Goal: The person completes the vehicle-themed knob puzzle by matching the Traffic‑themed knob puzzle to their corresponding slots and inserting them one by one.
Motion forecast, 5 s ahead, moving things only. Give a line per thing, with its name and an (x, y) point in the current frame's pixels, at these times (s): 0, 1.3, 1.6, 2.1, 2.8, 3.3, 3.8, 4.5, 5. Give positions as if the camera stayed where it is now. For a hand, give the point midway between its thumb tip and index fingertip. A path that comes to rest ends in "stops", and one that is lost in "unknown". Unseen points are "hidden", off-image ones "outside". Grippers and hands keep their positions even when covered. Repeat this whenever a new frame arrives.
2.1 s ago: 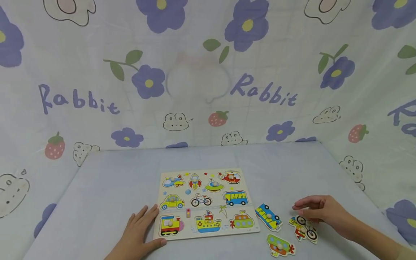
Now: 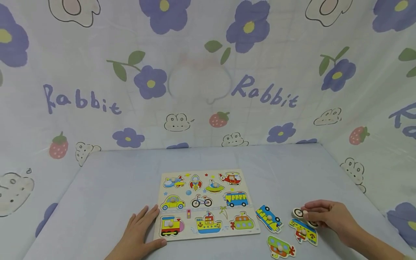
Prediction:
bicycle puzzle piece: (306, 217) (262, 190) (248, 185) (222, 190) (201, 199) stops
right hand: (297, 203) (259, 178) (246, 174) (222, 179) (203, 188) (203, 193) (204, 193) (204, 193) (206, 191)

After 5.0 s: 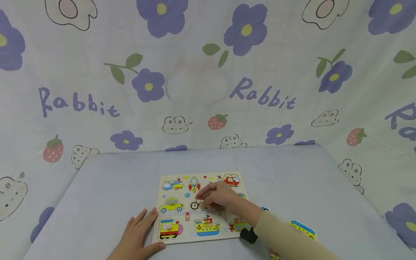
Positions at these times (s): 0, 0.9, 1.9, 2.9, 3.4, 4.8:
blue bus puzzle piece: (265, 211) (265, 211) (268, 221) (260, 204) (249, 196) (235, 200)
right hand: (205, 193) (269, 203) (265, 211) (258, 195) (249, 188) (234, 189)

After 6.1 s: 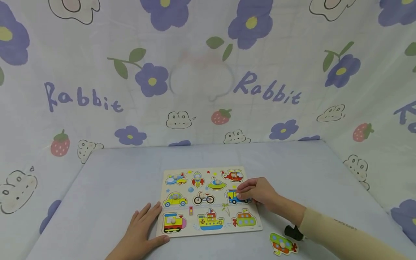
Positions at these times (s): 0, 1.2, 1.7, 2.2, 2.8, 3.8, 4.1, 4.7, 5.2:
yellow and blue ship puzzle piece: (306, 228) (306, 228) (306, 228) (306, 228) (306, 227) (251, 195) (238, 195) (225, 202) (226, 203)
right hand: (238, 186) (315, 191) (306, 205) (300, 220) (300, 218) (251, 187) (239, 186) (226, 195) (224, 194)

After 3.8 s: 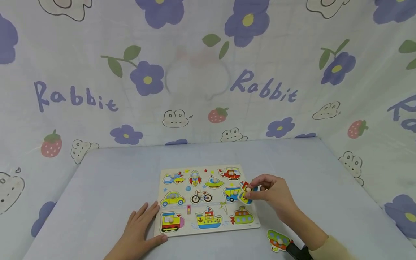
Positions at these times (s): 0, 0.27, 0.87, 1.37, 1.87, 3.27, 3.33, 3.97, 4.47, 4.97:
yellow and blue ship puzzle piece: (248, 193) (235, 193) (223, 200) (223, 202) (220, 204) (209, 220) stops
right hand: (248, 185) (237, 184) (224, 194) (222, 192) (221, 193) (212, 208) (212, 208) (218, 203) (268, 214) (274, 228)

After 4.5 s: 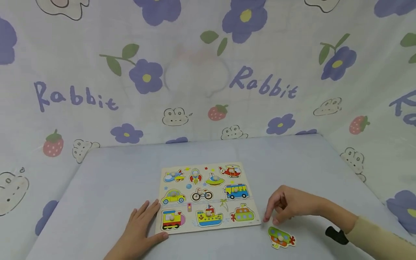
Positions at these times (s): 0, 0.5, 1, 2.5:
green submarine puzzle piece: (281, 238) (281, 238) (282, 239) (243, 210)
right hand: (268, 212) (274, 225) (278, 228) (242, 198)

